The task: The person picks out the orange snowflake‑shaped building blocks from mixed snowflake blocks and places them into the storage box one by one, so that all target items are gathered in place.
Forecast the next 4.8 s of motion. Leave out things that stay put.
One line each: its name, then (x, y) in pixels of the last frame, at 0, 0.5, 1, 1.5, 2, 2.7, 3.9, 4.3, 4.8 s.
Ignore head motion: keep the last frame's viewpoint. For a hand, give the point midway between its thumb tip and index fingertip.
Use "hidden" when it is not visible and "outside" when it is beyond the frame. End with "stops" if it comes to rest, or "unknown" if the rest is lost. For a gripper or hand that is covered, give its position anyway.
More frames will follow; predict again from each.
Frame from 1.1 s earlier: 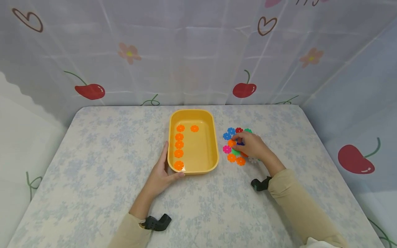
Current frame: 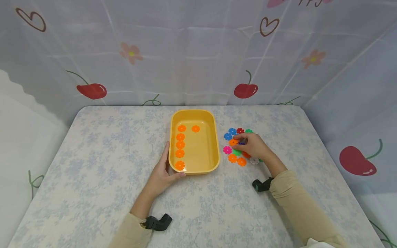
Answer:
orange snowflake block: (233, 143) (223, 125) (197, 133) (194, 137) stops
orange snowflake block: (246, 155) (246, 155) (246, 155) (246, 155) (246, 155) (246, 155) (246, 153) (246, 153) (231, 135)
right hand: (234, 143) (223, 126) (198, 135) (197, 140) (198, 139) (230, 130) (247, 154) (246, 153) (232, 137)

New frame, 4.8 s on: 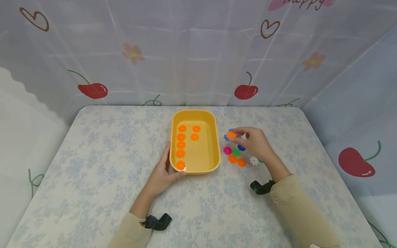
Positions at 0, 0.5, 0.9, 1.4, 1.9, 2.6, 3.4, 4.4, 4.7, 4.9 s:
orange snowflake block: (231, 135) (199, 139) (194, 146) stops
right hand: (232, 137) (201, 141) (196, 148) (198, 150) (200, 137) (232, 156) (234, 161) (230, 161) stops

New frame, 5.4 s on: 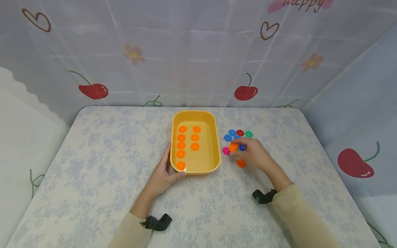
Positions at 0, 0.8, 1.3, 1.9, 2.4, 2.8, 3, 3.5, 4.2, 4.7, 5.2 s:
orange snowflake block: (233, 147) (195, 151) stops
orange snowflake block: (241, 163) (241, 163) (241, 163) (241, 163) (241, 163) (241, 163) (241, 162) (240, 162) (238, 159) (223, 144) (200, 157)
right hand: (231, 149) (194, 155) (195, 157) (195, 157) (215, 138) (240, 156) (242, 163) (239, 164) (238, 158) (222, 146) (199, 159)

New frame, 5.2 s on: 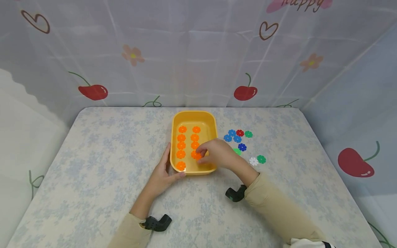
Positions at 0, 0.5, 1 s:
orange snowflake block: (199, 157) (197, 164) (196, 166)
right hand: (199, 159) (197, 166) (199, 168)

